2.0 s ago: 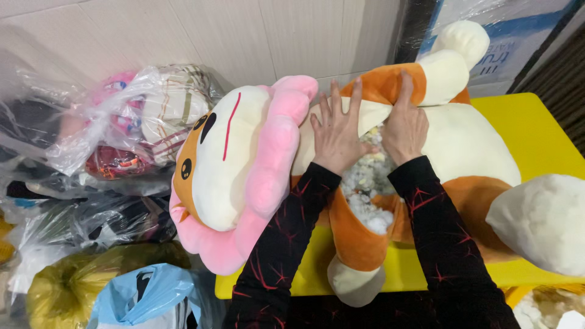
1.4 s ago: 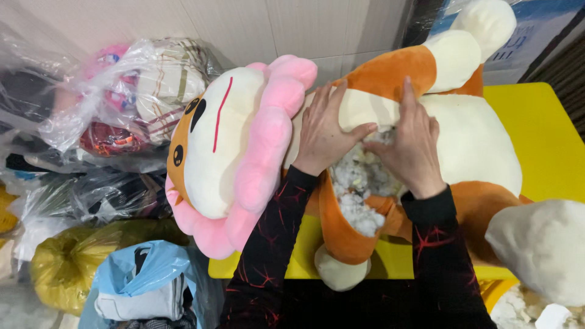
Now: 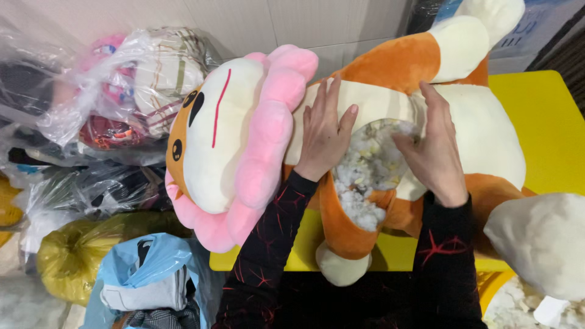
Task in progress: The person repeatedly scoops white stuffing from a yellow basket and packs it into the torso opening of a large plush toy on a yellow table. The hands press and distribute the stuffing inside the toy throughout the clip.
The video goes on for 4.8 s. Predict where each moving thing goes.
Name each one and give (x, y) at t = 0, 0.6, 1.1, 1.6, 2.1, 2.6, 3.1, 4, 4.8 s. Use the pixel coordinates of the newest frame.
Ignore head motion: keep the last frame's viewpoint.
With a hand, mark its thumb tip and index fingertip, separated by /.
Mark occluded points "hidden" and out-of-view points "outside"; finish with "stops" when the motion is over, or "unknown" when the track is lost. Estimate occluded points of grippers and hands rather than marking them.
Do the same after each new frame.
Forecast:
large plush lion toy with pink mane: (366, 146) (371, 148) (372, 152) (356, 153) (383, 153) (383, 153) (383, 153) (383, 153) (361, 135)
clump of white stuffing: hidden hidden hidden hidden hidden hidden hidden outside (390, 182)
left hand: (354, 110)/(334, 77) (355, 136)/(362, 78) (363, 208)/(373, 180) (394, 227)/(378, 182) outside outside outside outside (393, 212)/(396, 155)
right hand: (397, 138)/(425, 85) (396, 129)/(456, 80) (411, 228)/(406, 189) outside/(486, 300) outside outside outside outside (404, 175)/(403, 165)

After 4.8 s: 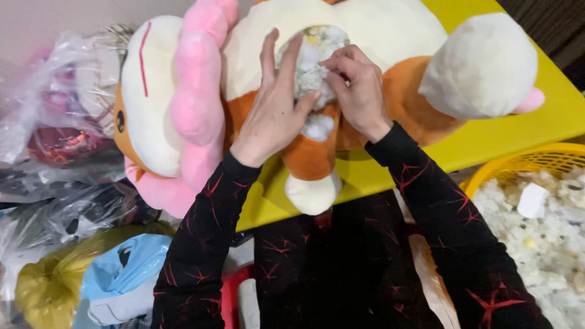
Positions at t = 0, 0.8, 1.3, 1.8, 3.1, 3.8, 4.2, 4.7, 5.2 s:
large plush lion toy with pink mane: (306, 78) (309, 77) (312, 80) (302, 84) (293, 78) (293, 78) (293, 78) (319, 75) (317, 87)
clump of white stuffing: hidden hidden hidden hidden (573, 256) outside (504, 149) (308, 77) hidden
left hand: (315, 95)/(297, 36) (306, 105)/(294, 103) (298, 115)/(307, 100) (339, 94)/(333, 70) (541, 246)/(538, 218) outside (486, 171)/(495, 144) (304, 103)/(306, 66) (303, 115)/(296, 79)
right hand: (328, 76)/(324, 65) (312, 106)/(325, 95) (332, 110)/(332, 91) (467, 224)/(458, 187) (559, 260)/(563, 244) outside (493, 226)/(534, 189) (322, 103)/(314, 58) (321, 91)/(320, 78)

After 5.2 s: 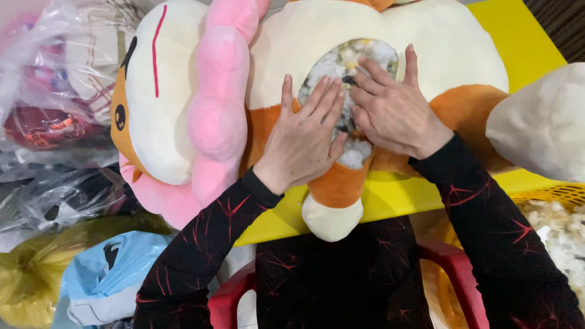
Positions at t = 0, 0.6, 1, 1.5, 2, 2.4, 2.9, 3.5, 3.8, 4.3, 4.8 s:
large plush lion toy with pink mane: (338, 91) (335, 83) (340, 75) (336, 81) (330, 65) (323, 74) (303, 81) (319, 86) stops
left hand: (339, 136)/(336, 94) (333, 109)/(308, 81) (333, 117)/(326, 76) (329, 95)/(329, 59) (326, 99)/(331, 63) (333, 115)/(331, 81) (363, 141)/(372, 111) (573, 311)/(581, 306) (577, 309)/(582, 304) (559, 299)/(565, 295) outside
right hand: (358, 107)/(356, 91) (359, 105)/(406, 122) (358, 105)/(376, 99) (359, 96)/(364, 76) (360, 93)/(365, 75) (373, 142)/(362, 93) (444, 217)/(442, 181) outside outside (578, 292)/(575, 282) outside

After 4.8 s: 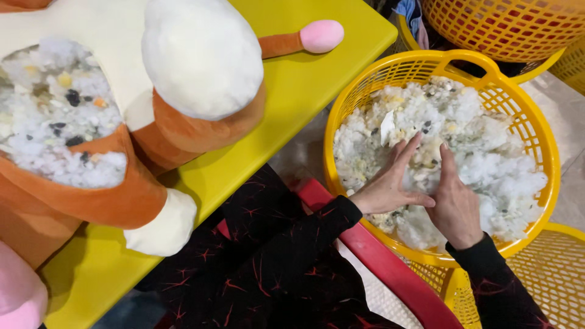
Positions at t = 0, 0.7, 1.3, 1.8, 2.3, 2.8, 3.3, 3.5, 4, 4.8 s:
large plush lion toy with pink mane: (91, 105) (91, 105) (91, 105) (91, 105) (93, 91) (117, 83) (86, 91) (93, 93) (110, 67) (84, 98)
large clump of white stuffing: (426, 166) (445, 168) (393, 180) outside outside hidden hidden hidden hidden hidden
left hand: (431, 203)/(417, 136) (431, 174)/(438, 160) (357, 187)/(365, 165) outside (13, 156)/outside (48, 126)/(51, 113) (36, 172)/outside (60, 161)/(6, 100) (103, 108)/(51, 71) (77, 131)/(26, 84)
right hand: (422, 194)/(451, 148) (451, 187)/(476, 145) (426, 180)/(382, 145) outside (46, 102)/(12, 92) (104, 78)/(124, 80) (69, 121)/outside (55, 99)/(5, 48) (116, 75)/(121, 64) (69, 137)/(35, 85)

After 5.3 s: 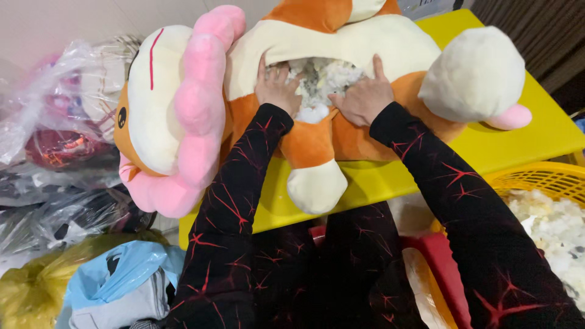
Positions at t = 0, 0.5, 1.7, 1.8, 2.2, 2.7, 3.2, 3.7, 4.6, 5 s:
clump of white stuffing: hidden hidden hidden hidden hidden (556, 283) (532, 264) (532, 259) (318, 72) hidden
left hand: (302, 96)/(299, 76) (317, 105)/(328, 73) (513, 291)/(522, 274) (513, 290)/(522, 274) (514, 291)/(521, 276) (547, 297)/(543, 244) (531, 277)/(532, 246) (527, 264)/(530, 233) (308, 91)/(308, 51) (300, 95)/(302, 90)
right hand: (334, 97)/(360, 104) (333, 97)/(344, 75) (518, 316)/(530, 295) (521, 313)/(524, 305) (531, 307)/(561, 286) (554, 300)/(566, 278) (531, 283)/(567, 247) (538, 272)/(552, 257) (330, 87)/(328, 77) (334, 102)/(343, 104)

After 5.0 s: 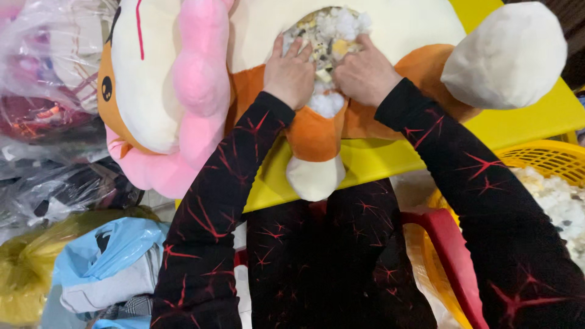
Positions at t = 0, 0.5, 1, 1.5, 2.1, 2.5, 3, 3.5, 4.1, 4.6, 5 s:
left hand: (308, 72)/(309, 66) (300, 63)/(304, 53) (320, 82)/(323, 34) (306, 70)/(297, 48) (313, 82)/(324, 39) (315, 83)/(325, 54) (310, 89)/(304, 77) (308, 89)/(307, 75) (320, 83)/(320, 56) (307, 73)/(300, 67) (313, 70)/(327, 28)
right hand: (346, 81)/(356, 83) (354, 89)/(353, 81) (324, 66)/(324, 32) (354, 52)/(381, 60) (363, 81)/(370, 50) (343, 92)/(336, 66) (350, 117)/(354, 94) (349, 118)/(342, 98) (341, 111)/(343, 59) (345, 107)/(369, 83) (340, 101)/(346, 48)

